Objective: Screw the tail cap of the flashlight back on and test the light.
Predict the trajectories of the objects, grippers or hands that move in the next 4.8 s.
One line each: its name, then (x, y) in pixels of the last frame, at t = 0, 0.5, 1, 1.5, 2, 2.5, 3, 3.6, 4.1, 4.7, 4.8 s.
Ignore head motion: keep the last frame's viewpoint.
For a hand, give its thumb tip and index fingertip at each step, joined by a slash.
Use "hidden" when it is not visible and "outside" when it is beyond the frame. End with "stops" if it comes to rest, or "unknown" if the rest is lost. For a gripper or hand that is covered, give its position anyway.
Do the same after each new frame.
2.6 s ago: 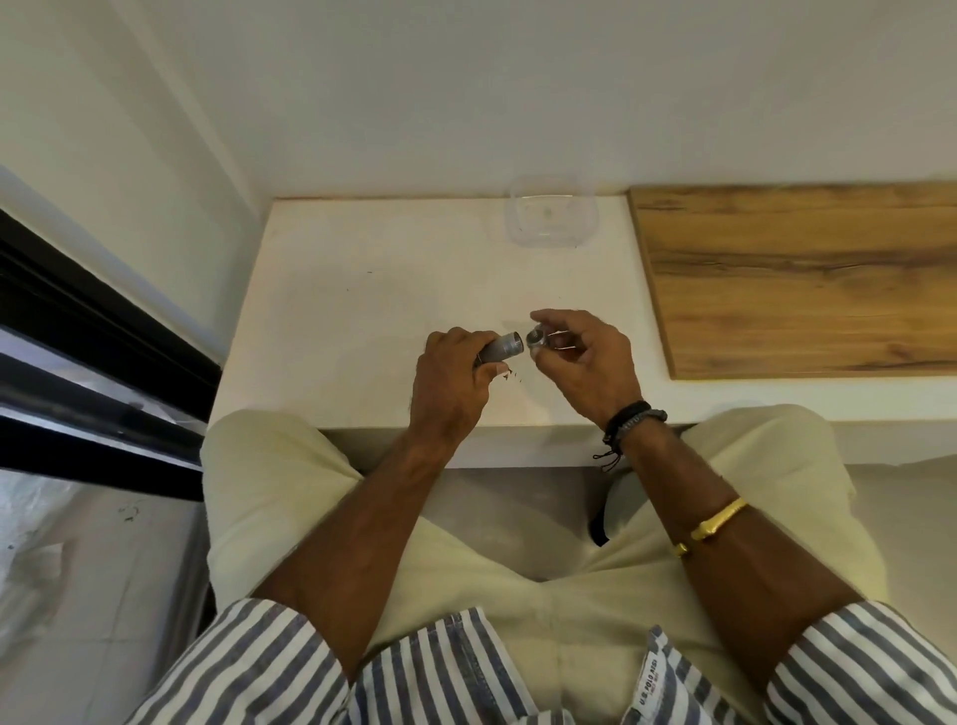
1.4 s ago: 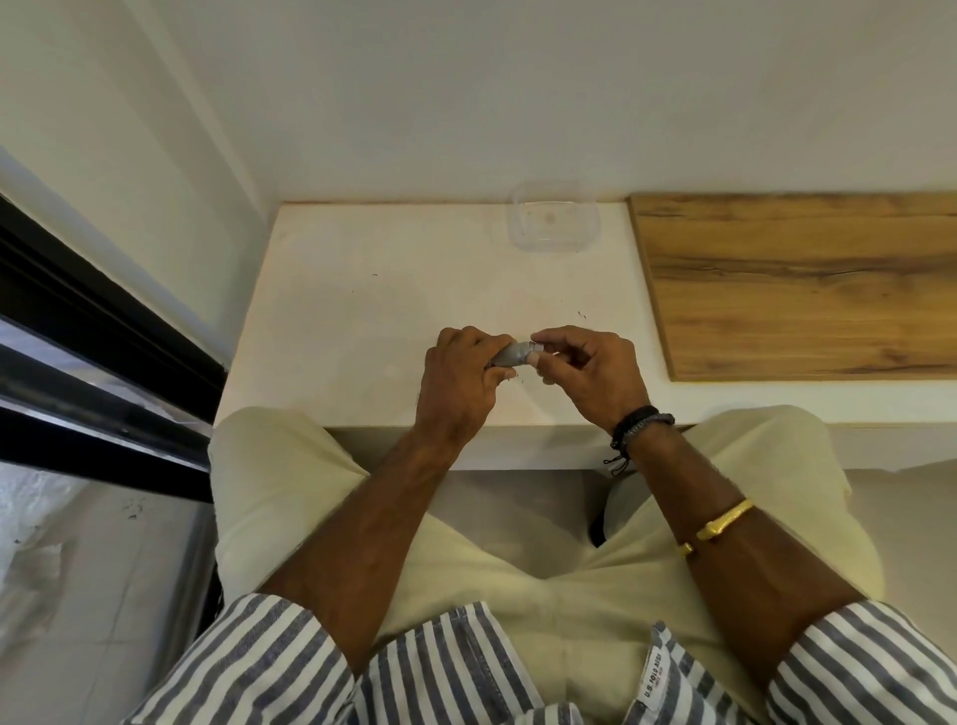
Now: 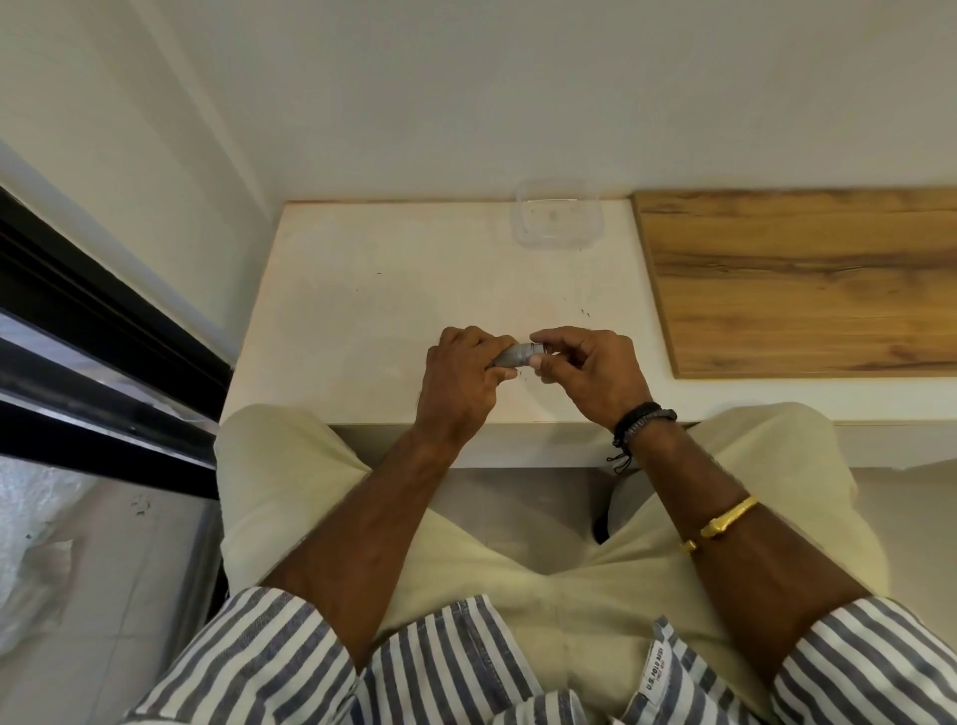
right hand: (532, 356)/(532, 337) (537, 339)/(537, 351) (537, 359)/(535, 332) (543, 337)/(543, 358) (535, 363)/(534, 337) (532, 344)/(534, 342) (533, 340)/(536, 353) (536, 358)/(533, 335) (531, 357)/(534, 338) (536, 331)/(543, 347) (532, 344)/(539, 345)

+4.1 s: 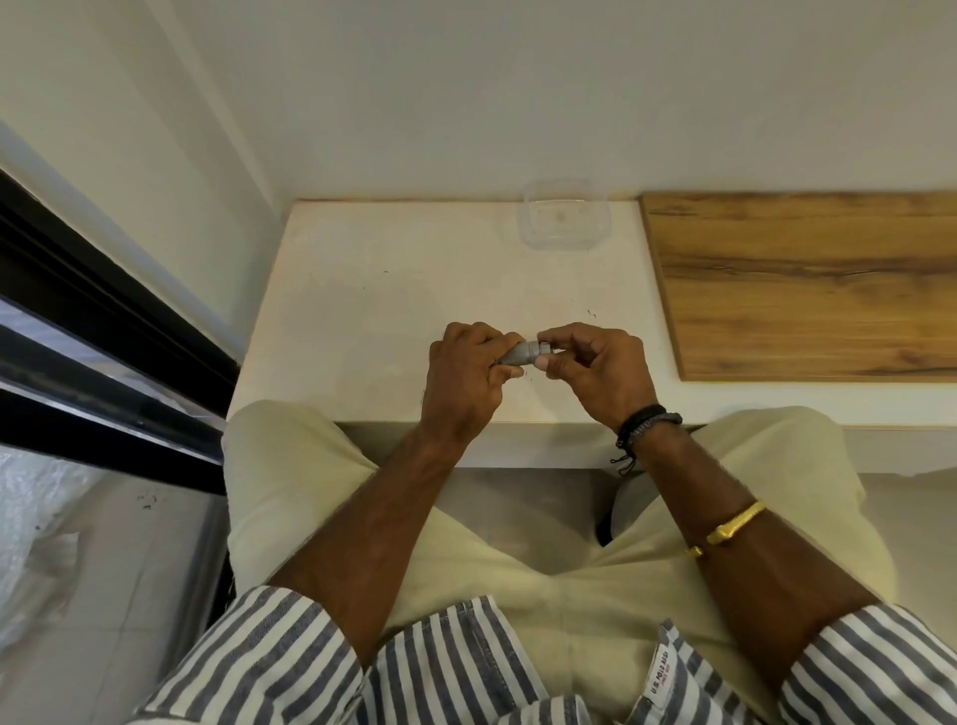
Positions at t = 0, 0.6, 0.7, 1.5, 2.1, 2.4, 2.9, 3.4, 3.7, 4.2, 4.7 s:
right hand: (539, 356)/(542, 337) (544, 330)/(551, 346) (540, 343)/(546, 344) (552, 336)/(549, 356) (553, 335)/(552, 362) (547, 344)/(546, 338) (562, 329)/(558, 371) (554, 335)/(553, 357) (549, 342)/(550, 338) (561, 328)/(560, 372) (550, 355)/(546, 337)

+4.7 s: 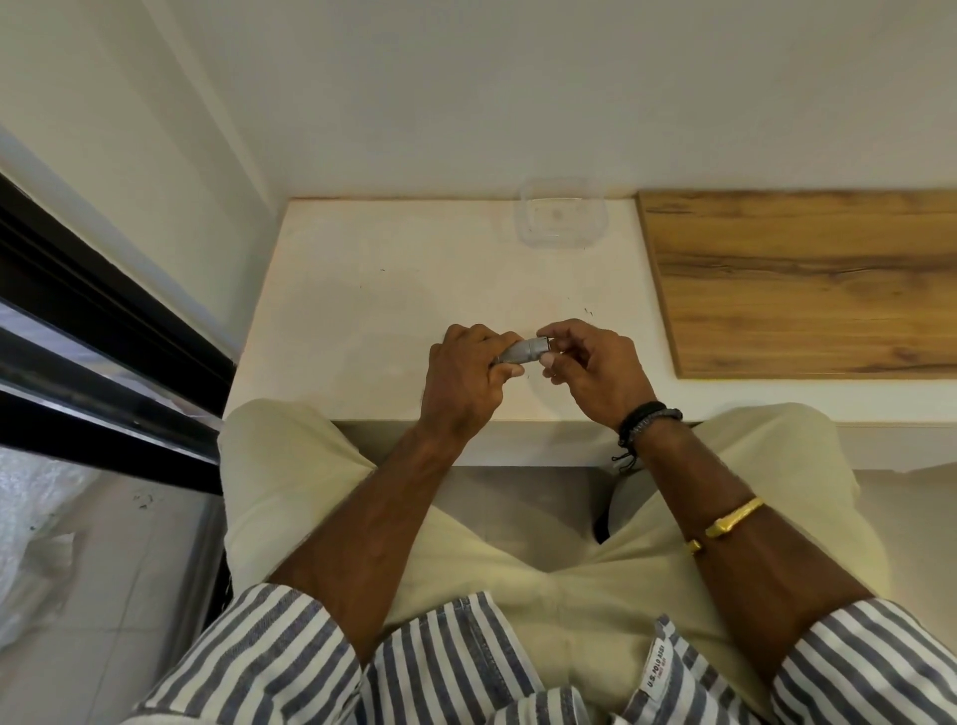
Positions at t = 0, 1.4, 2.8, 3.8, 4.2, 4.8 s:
gray metal flashlight: (501, 356) (573, 347) (574, 338) (594, 310) (586, 287) (601, 324)
flashlight tail cap: (541, 345) (620, 336) (621, 320) (643, 295) (630, 298) (648, 314)
left hand: (514, 362)/(514, 340) (416, 305)/(480, 314) (413, 298)/(483, 312) (384, 306)/(438, 309) (384, 309)/(437, 309) (413, 305)/(470, 316)
right hand: (546, 353)/(542, 336) (614, 330)/(601, 326) (624, 311)/(600, 313) (599, 295)/(609, 286) (588, 290)/(601, 273) (630, 295)/(617, 301)

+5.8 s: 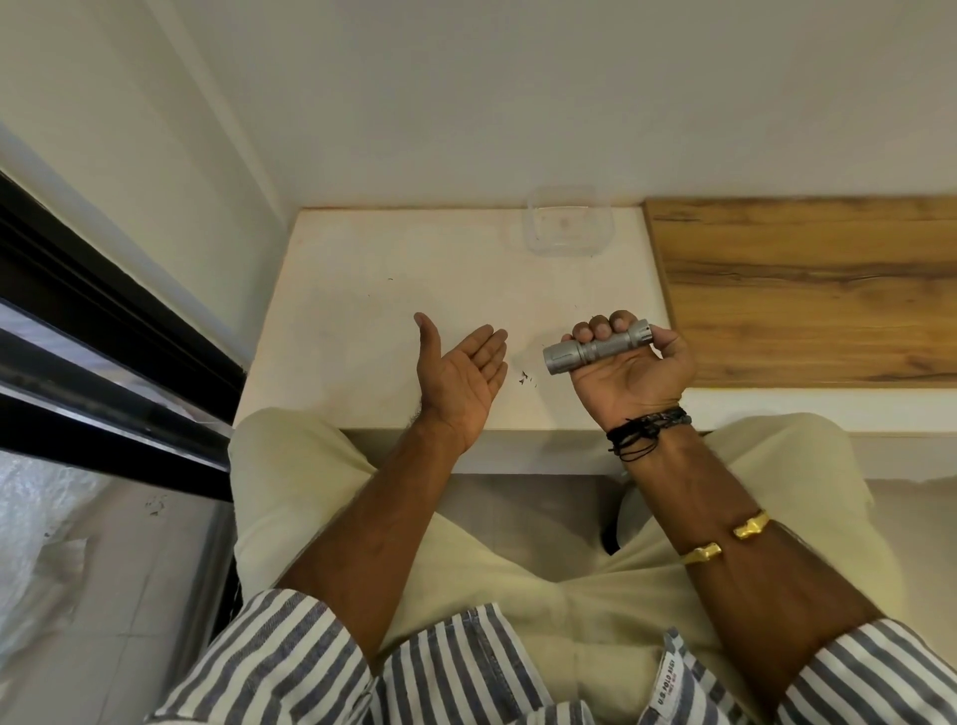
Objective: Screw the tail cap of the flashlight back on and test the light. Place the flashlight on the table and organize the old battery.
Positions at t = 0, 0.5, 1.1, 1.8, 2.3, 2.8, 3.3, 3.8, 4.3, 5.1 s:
gray metal flashlight: (595, 348) (566, 353) (502, 278) (468, 193) stops
flashlight tail cap: (643, 332) (582, 319) (510, 255) (470, 171) (468, 163) stops
copper-colored battery: hidden hidden (598, 340) (598, 340) (598, 340) (598, 340) (598, 340) (603, 348) (586, 351) (565, 217)
pair of copper-colored batteries: hidden hidden (615, 344) (615, 344) (615, 344) (615, 344) (615, 344) (620, 347) (608, 347) (570, 208)
left hand: (431, 318)/(495, 329) (514, 371)/(505, 349) (489, 299)/(488, 283) (459, 200)/(461, 196) (462, 193)/(463, 187) (457, 191)/(449, 182) (572, 300)/(566, 284) (596, 344)/(596, 344) (577, 349)/(578, 348) (552, 208)/(553, 205)
right hand: (638, 328)/(617, 326) (551, 350)/(559, 324) (490, 278)/(510, 255) (461, 193)/(471, 173) (464, 188)/(470, 169) (483, 187)/(495, 170) (589, 282)/(590, 271) (617, 351)/(623, 344) (610, 350)/(612, 351) (577, 211)/(577, 203)

